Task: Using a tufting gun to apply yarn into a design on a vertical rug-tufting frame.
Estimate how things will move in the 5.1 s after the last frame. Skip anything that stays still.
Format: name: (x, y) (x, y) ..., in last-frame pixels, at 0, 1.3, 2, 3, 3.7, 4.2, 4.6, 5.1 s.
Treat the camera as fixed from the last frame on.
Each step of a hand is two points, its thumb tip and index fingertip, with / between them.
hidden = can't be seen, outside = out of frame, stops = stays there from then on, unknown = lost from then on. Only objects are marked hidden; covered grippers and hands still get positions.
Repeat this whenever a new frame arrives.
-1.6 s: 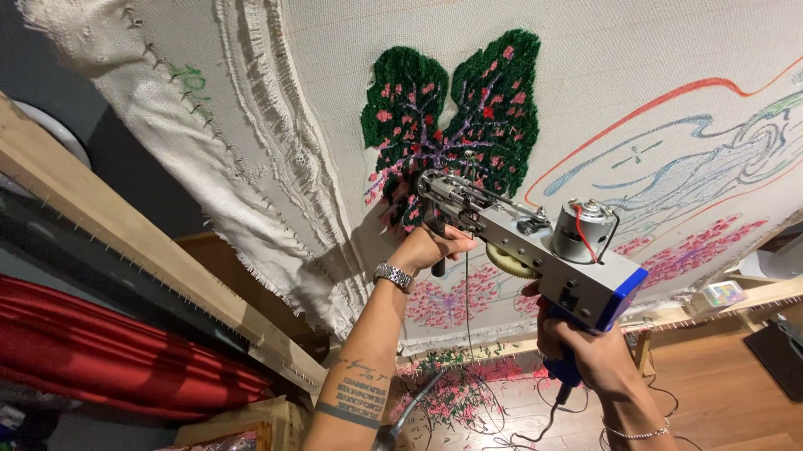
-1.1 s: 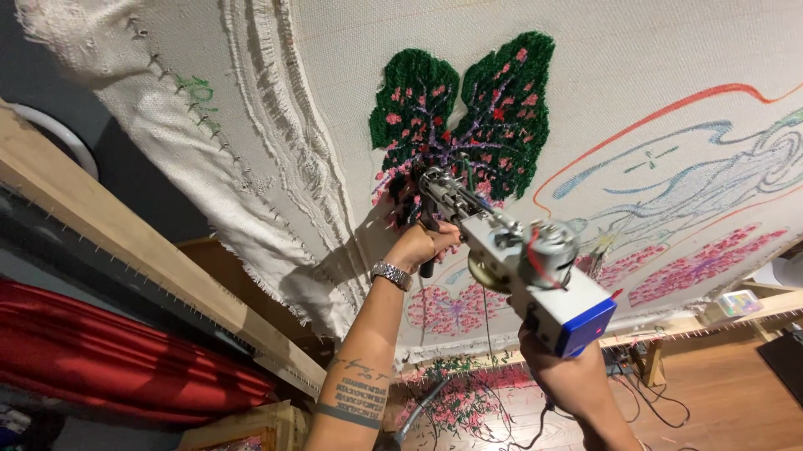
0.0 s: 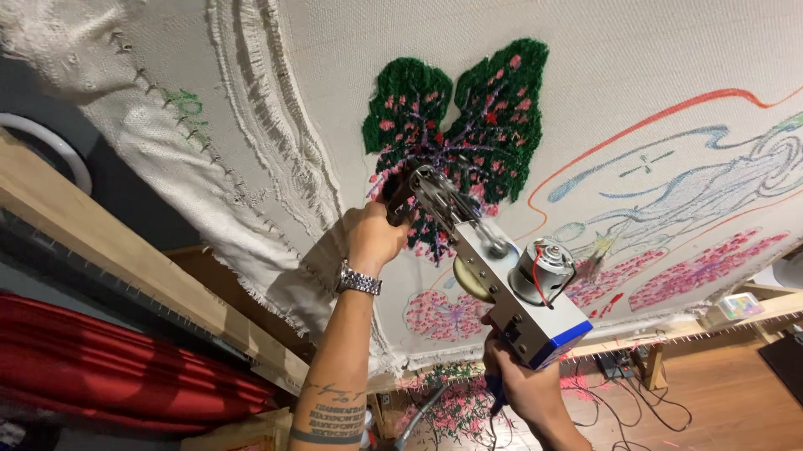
silver and blue tufting gun: (499, 272) (569, 270) (552, 267) (500, 259) (521, 267) (574, 277) (552, 270) (532, 258)
left hand: (414, 214)/(385, 216) (496, 256)/(493, 257) (480, 264)/(472, 267) (414, 215)/(390, 220) (442, 219)/(426, 229) (499, 250)/(481, 258) (494, 257)/(488, 257) (485, 242)/(479, 243)
right hand: (494, 346)/(492, 327) (580, 367)/(571, 334) (560, 353)/(555, 330) (495, 333)/(489, 317) (520, 346)/(521, 327) (578, 368)/(571, 337) (563, 358)/(556, 332) (540, 339)/(532, 313)

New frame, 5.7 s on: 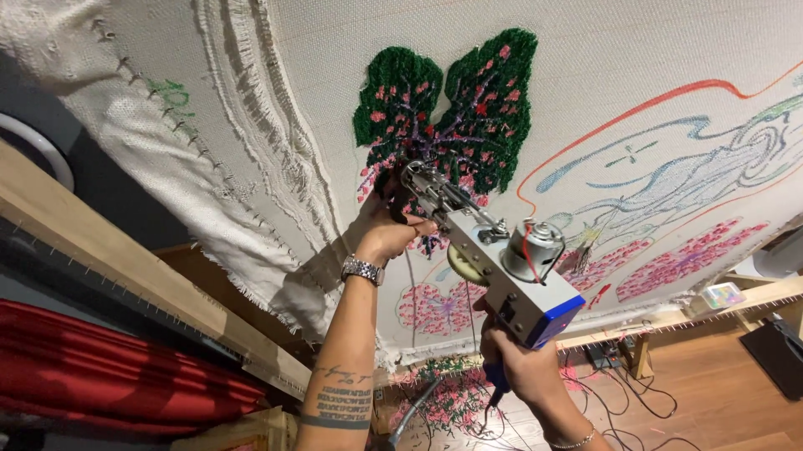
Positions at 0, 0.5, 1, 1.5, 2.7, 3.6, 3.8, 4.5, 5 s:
silver and blue tufting gun: (493, 258) (497, 256) (533, 253) (553, 257) (485, 259) (496, 264) (501, 265) (559, 259) (547, 263)
left hand: (437, 224)/(435, 227) (437, 219)/(429, 214) (466, 229)/(457, 237) (481, 236)/(459, 236) (435, 225)/(432, 236) (435, 223)/(428, 217) (437, 225)/(431, 224) (490, 242)/(486, 245) (485, 250)/(481, 249)
right hand: (489, 331)/(481, 312) (496, 330)/(489, 311) (543, 337)/(536, 317) (571, 346)/(555, 319) (496, 330)/(496, 304) (494, 336)/(491, 324) (503, 339)/(503, 330) (580, 352)/(555, 312) (560, 351)/(542, 319)

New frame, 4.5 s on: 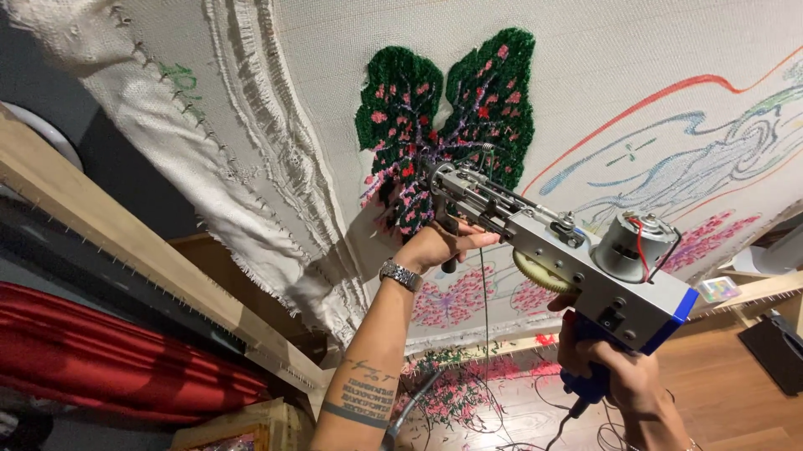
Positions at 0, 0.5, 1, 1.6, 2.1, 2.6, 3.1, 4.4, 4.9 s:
silver and blue tufting gun: (562, 257) (550, 262) (497, 258) (491, 261) (499, 263) (539, 258) (550, 257) (492, 264) (497, 267)
left hand: (493, 240)/(489, 244) (488, 249)/(483, 248) (446, 232)/(447, 233) (413, 218)/(377, 216) (420, 208)/(395, 216) (467, 230)/(460, 232) (487, 241)/(489, 244) (416, 211)/(390, 215) (410, 211)/(384, 217)
right hand: (584, 349)/(559, 309) (564, 348)/(546, 317) (511, 331)/(510, 315) (478, 335)/(469, 312) (486, 336)/(480, 314) (550, 341)/(541, 321) (569, 345)/(558, 318) (479, 333)/(479, 320) (479, 333)/(471, 311)

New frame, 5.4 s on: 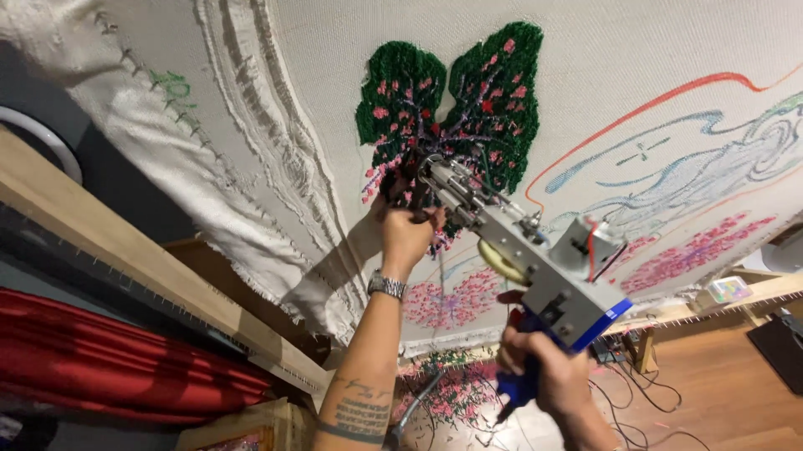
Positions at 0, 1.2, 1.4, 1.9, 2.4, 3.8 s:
silver and blue tufting gun: (526, 259) (562, 253) (558, 253) (557, 259) (560, 252) (563, 248)
left hand: (441, 213)/(437, 221) (491, 246)/(485, 249) (488, 246)/(482, 249) (501, 245)/(490, 251) (500, 242)/(491, 245) (493, 231)/(490, 232)
right hand: (518, 338)/(506, 304) (577, 347)/(555, 308) (574, 345)/(553, 306) (569, 349)/(553, 317) (582, 337)/(574, 318) (582, 332)/(561, 302)

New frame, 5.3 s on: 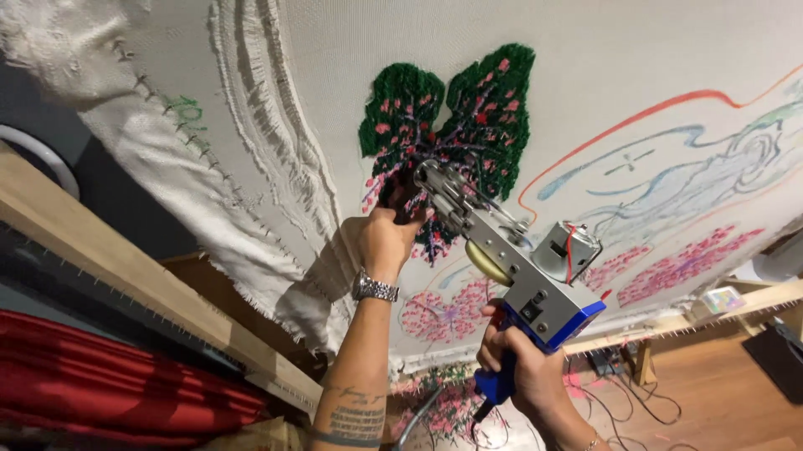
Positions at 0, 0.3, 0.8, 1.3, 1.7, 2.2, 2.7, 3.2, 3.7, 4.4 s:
silver and blue tufting gun: (511, 261) (538, 260) (590, 270) (520, 284) (439, 309) (431, 326) (426, 330) (422, 336) (424, 341) (429, 347)
left hand: (428, 214)/(397, 224) (454, 226)/(447, 232) (509, 244)/(495, 249) (437, 282)/(450, 293) (374, 333)/(381, 349) (372, 356)/(376, 354) (369, 357)/(372, 361) (365, 360)/(367, 364) (367, 367)/(368, 365) (369, 368)/(368, 369)
right hand: (499, 340)/(487, 317) (542, 345)/(523, 310) (609, 364)/(583, 323) (570, 337)/(577, 330) (466, 215)/(459, 210) (434, 186)/(430, 179) (429, 192)/(436, 188) (432, 188)/(436, 187) (420, 183)/(423, 178) (415, 203)/(418, 196)

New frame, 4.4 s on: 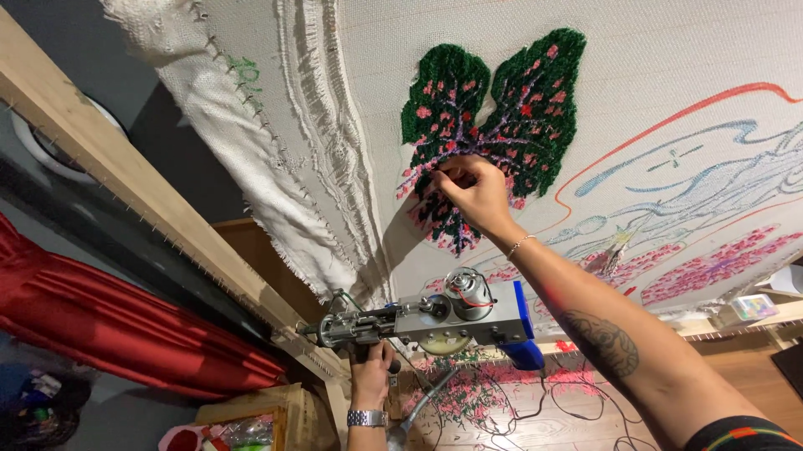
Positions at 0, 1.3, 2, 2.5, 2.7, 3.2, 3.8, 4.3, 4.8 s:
silver and blue tufting gun: (442, 323) (434, 329) (461, 282) (563, 267) (576, 265) (583, 247) (568, 241) (495, 235) (509, 244)
left hand: (381, 337)/(380, 338) (375, 348)/(372, 341) (400, 304)/(406, 300) (467, 268)/(470, 272) (487, 269)/(490, 274) (473, 244)/(471, 243) (456, 230)/(450, 243) (417, 204)/(402, 204) (403, 202)/(387, 197)
right hand: (440, 176)/(443, 169) (442, 188)/(448, 188) (558, 275)/(519, 277) (604, 323)/(604, 321) (617, 323)/(608, 314) (595, 316)/(589, 309) (573, 303)/(566, 294) (504, 301)/(512, 283) (487, 306)/(478, 287)

